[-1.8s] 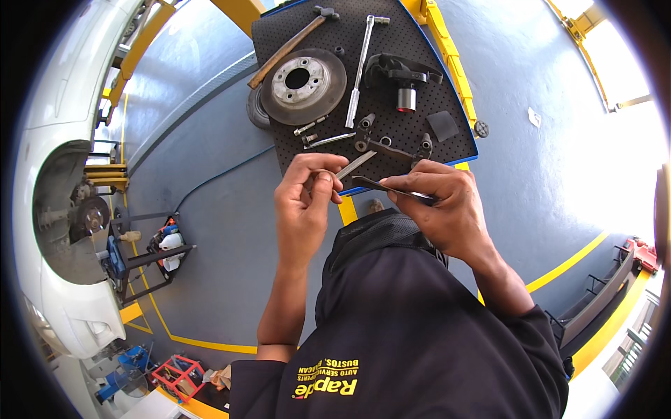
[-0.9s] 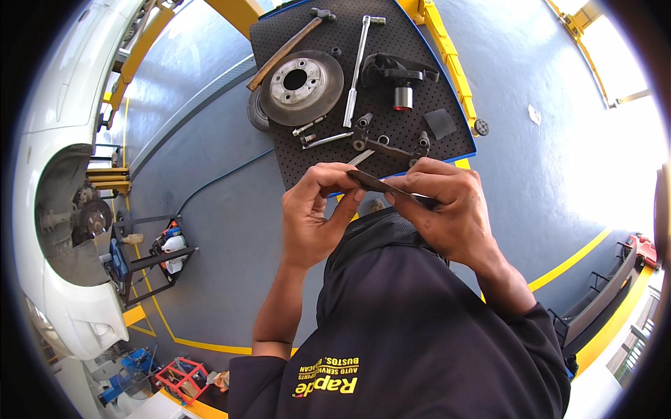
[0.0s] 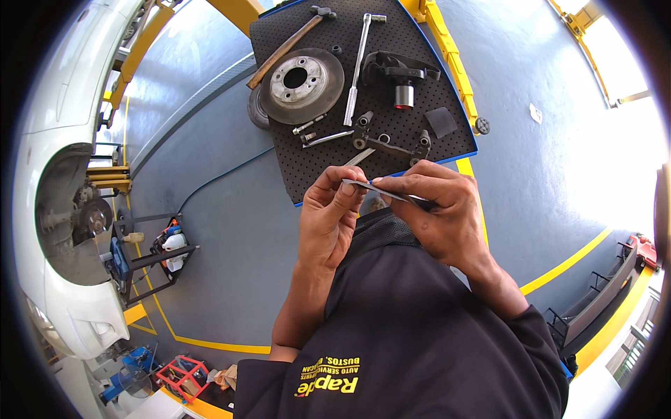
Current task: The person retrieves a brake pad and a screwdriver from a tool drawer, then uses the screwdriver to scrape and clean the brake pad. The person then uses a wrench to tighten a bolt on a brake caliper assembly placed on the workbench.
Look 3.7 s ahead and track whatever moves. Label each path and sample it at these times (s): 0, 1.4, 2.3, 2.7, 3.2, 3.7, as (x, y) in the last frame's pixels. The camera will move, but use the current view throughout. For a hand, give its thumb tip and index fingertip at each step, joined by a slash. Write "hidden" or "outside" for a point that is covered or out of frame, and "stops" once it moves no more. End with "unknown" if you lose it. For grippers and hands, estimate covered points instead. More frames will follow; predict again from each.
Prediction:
dark sandpaper strip: (372, 188) (370, 171) (376, 176) (380, 187) (389, 179) (385, 173)
left hand: (348, 187)/(351, 173) (353, 177)/(349, 161) (358, 177)/(359, 164) (355, 173)/(366, 161) (365, 175)/(364, 159) (364, 169)/(362, 152)
right hand: (391, 202)/(379, 179) (378, 193)/(372, 175) (382, 197)/(380, 189) (388, 199)/(380, 175) (392, 197)/(387, 180) (388, 191)/(388, 173)

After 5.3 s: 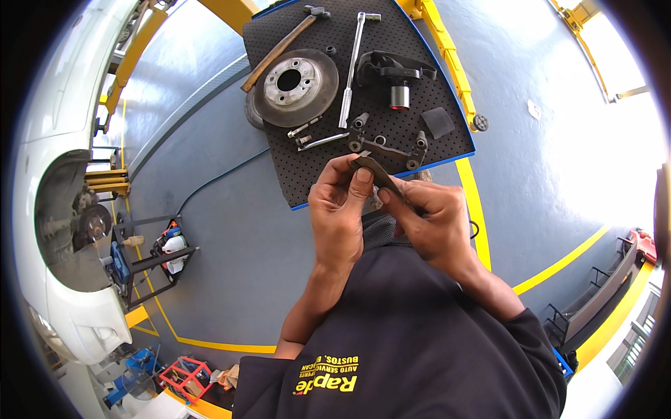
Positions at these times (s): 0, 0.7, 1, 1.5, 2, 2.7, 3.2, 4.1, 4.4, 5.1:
dark sandpaper strip: (376, 173) (374, 182) (376, 186) (381, 189) (385, 205) (385, 198) (387, 194) (400, 186) (425, 174) (425, 160)
thin metal screwdriver rod: hidden hidden hidden hidden hidden hidden hidden hidden (448, 217) (436, 204)
left hand: (365, 171)/(364, 158) (366, 181)/(363, 168) (368, 185)/(366, 172) (371, 186)/(367, 174) (376, 206)/(375, 190) (375, 195)/(373, 185) (380, 188)/(376, 180) (393, 173)/(394, 168) (419, 154)/(424, 159) (417, 151)/(428, 155)
right hand: (382, 199)/(380, 184) (386, 204)/(380, 177) (387, 209)/(382, 184) (389, 208)/(382, 189) (397, 214)/(385, 226) (394, 215)/(390, 203) (397, 213)/(396, 184) (407, 199)/(406, 187) (429, 175)/(423, 185) (427, 164)/(421, 177)

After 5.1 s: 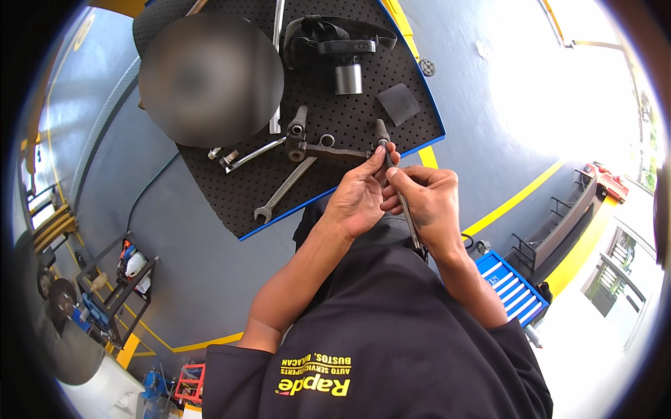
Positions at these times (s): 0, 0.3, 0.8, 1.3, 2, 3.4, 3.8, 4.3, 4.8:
thin metal screwdriver rod: (408, 217) (407, 220) (396, 209) (386, 189) hidden hidden hidden hidden hidden
brake caliper bracket: (335, 153) (335, 153) (335, 153) (335, 153) (323, 151) (329, 364) (368, 351) (323, 363) (297, 313)
left hand: (376, 147)/(390, 149) (378, 149)/(392, 154) (377, 147)/(399, 155) (362, 150)/(384, 164) (369, 153)/(368, 173) (330, 368)/(323, 357) (341, 366)/(336, 364) (368, 363)/(364, 361) (345, 327)/(345, 325)
right hand: (392, 168)/(385, 182) (391, 172)/(386, 189) (387, 158)/(380, 177) (381, 141)/(376, 155) (383, 136)/(366, 122) (309, 367)/(330, 340) (326, 367)/(344, 347) (355, 370)/(362, 353) (314, 305)/(331, 280)

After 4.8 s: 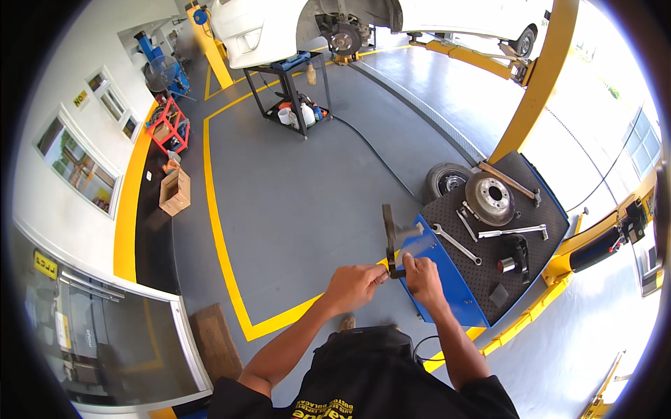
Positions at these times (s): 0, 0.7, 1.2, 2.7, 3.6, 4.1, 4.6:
brake caliper bracket: (391, 240) (399, 294) (400, 212) (398, 268) (390, 207) (371, 300) (380, 215)
left hand: (384, 273)/(381, 274) (383, 265)/(378, 266) (386, 256)/(383, 254) (384, 263)/(382, 258) (376, 252)/(376, 252) (365, 260)/(364, 258) (364, 260)/(362, 258)
right hand: (406, 251)/(410, 267) (409, 237)/(412, 260) (412, 224)/(415, 249) (406, 227)/(411, 246) (400, 223)/(403, 245) (390, 225)/(394, 253) (390, 230)/(393, 257)

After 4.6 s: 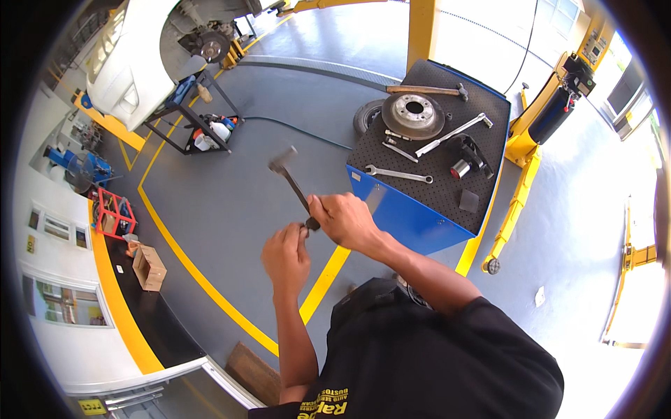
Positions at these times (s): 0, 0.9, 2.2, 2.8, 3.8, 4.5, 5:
brake caliper bracket: (296, 189) (314, 198) (332, 238) (314, 231) (330, 265) (331, 260) (332, 246)
left hand: (306, 237)/(303, 236) (315, 232)/(313, 234) (304, 236)/(303, 244) (306, 238)/(304, 245) (303, 250)/(299, 246) (311, 253)/(309, 253) (315, 246)/(319, 255)
right hand: (311, 197)/(331, 220) (321, 190)/(339, 214) (307, 201)/(326, 217) (311, 205)/(331, 223) (309, 205)/(332, 227) (318, 209)/(338, 231) (325, 209)/(338, 229)

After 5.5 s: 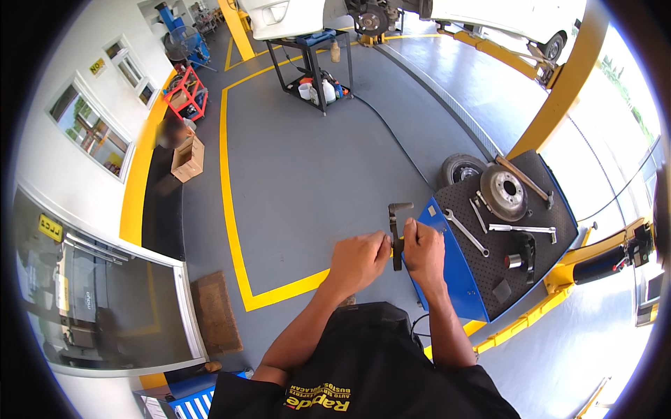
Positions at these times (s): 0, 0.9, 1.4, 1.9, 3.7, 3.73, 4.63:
brake caliper bracket: (395, 233) (395, 205) (401, 244) (388, 189) (392, 211) (393, 213) (393, 275)
left hand: (388, 241)/(377, 252) (382, 242)/(371, 250) (384, 234)/(374, 239) (379, 226)/(365, 238) (380, 234)/(369, 243) (378, 235)/(367, 245) (391, 231)/(378, 242)
right hand: (407, 221)/(408, 241) (408, 222)/(409, 246) (404, 211)/(407, 233) (403, 207)/(403, 231) (406, 216)/(404, 242) (405, 219)/(404, 245) (416, 215)/(414, 243)

